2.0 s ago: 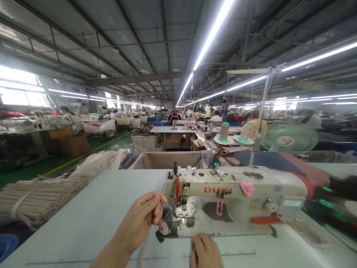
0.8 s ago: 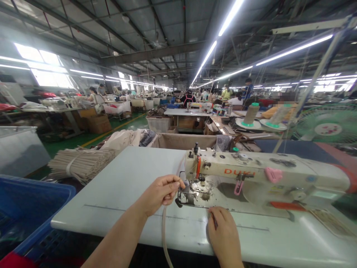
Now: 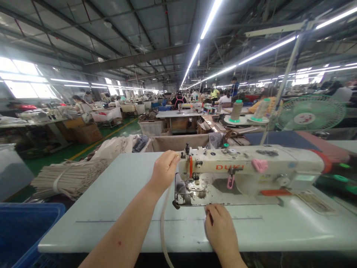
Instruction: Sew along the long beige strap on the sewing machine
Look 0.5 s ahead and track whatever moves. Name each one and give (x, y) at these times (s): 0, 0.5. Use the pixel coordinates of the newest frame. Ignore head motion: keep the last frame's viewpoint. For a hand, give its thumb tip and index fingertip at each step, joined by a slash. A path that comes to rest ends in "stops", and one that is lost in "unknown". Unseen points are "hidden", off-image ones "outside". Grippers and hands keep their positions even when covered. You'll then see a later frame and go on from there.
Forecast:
left hand: (177, 156)/(178, 162) (168, 182)/(166, 190)

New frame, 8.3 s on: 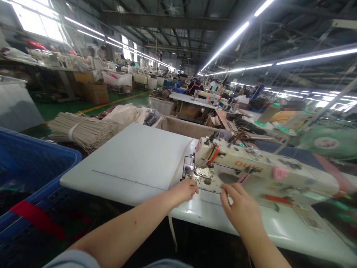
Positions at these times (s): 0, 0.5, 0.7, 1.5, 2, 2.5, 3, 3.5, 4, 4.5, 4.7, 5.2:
pink thread snips: (243, 178) (247, 176) (231, 193) (173, 247) (157, 260) (177, 229) (225, 191) (234, 193) stops
left hand: (199, 187)/(197, 193) (183, 228)/(179, 236) (166, 239)/(163, 247) outside outside (111, 214)/(115, 215) (107, 213)/(115, 207) (165, 198)/(167, 202) (189, 191)/(199, 187) (194, 194)/(196, 195) (195, 192)/(196, 193) (189, 165)/(188, 165)
right hand: (225, 189)/(222, 185) (246, 175)/(242, 177) (229, 190)/(227, 194) (172, 238)/(171, 252) (157, 260)/outside (180, 229)/(180, 243) (221, 194)/(225, 188) (192, 172)/(194, 174) (194, 192)/(196, 198) (207, 190)/(203, 189) (196, 189)/(194, 178) (194, 186)/(192, 179)

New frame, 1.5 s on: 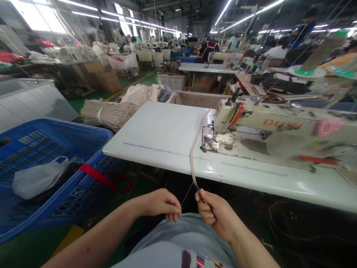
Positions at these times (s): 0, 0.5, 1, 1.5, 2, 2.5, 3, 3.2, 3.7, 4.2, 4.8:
pink thread snips: (200, 195) (188, 203) (202, 184) (250, 156) (261, 157) stops
left hand: (183, 211)/(181, 217) (186, 209)/(186, 212) (146, 175)/(149, 177) (143, 175)/(148, 172) (189, 160)/(191, 163) (211, 154)/(222, 149) (218, 153)/(220, 155) (219, 152)/(219, 153) (209, 133)/(209, 133) (210, 136)/(209, 136) (213, 136)/(213, 136)
right hand: (199, 188)/(199, 198) (188, 201)/(192, 210) (206, 182)/(207, 193) (246, 156)/(251, 151) (213, 139)/(215, 141) (217, 154)/(219, 160) (231, 151)/(226, 151) (218, 152)/(215, 143) (215, 151)/(213, 145) (219, 149)/(215, 146) (219, 149)/(215, 148)

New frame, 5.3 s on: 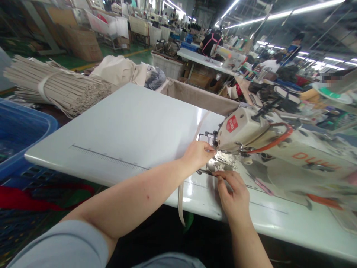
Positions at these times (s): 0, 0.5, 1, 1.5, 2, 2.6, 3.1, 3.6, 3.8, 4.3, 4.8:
right hand: (220, 176)/(214, 174) (219, 177)/(213, 174) (219, 176)/(213, 174) (219, 176)/(212, 175) (218, 176)/(212, 176) (219, 176)/(212, 176) (220, 177)/(213, 176) (222, 177)/(215, 177) (222, 179)/(215, 178) (220, 179)/(215, 181) (219, 180)/(216, 182)

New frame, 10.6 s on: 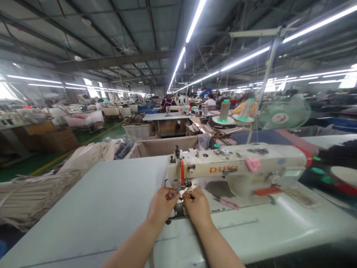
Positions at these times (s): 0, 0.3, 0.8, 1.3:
left hand: (177, 194)/(176, 194) (163, 197)/(168, 197) (186, 205)/(188, 199) (187, 205)/(189, 204)
right hand: (187, 194)/(185, 200) (192, 204)/(189, 209) (187, 208)/(187, 213) (191, 205)/(191, 211)

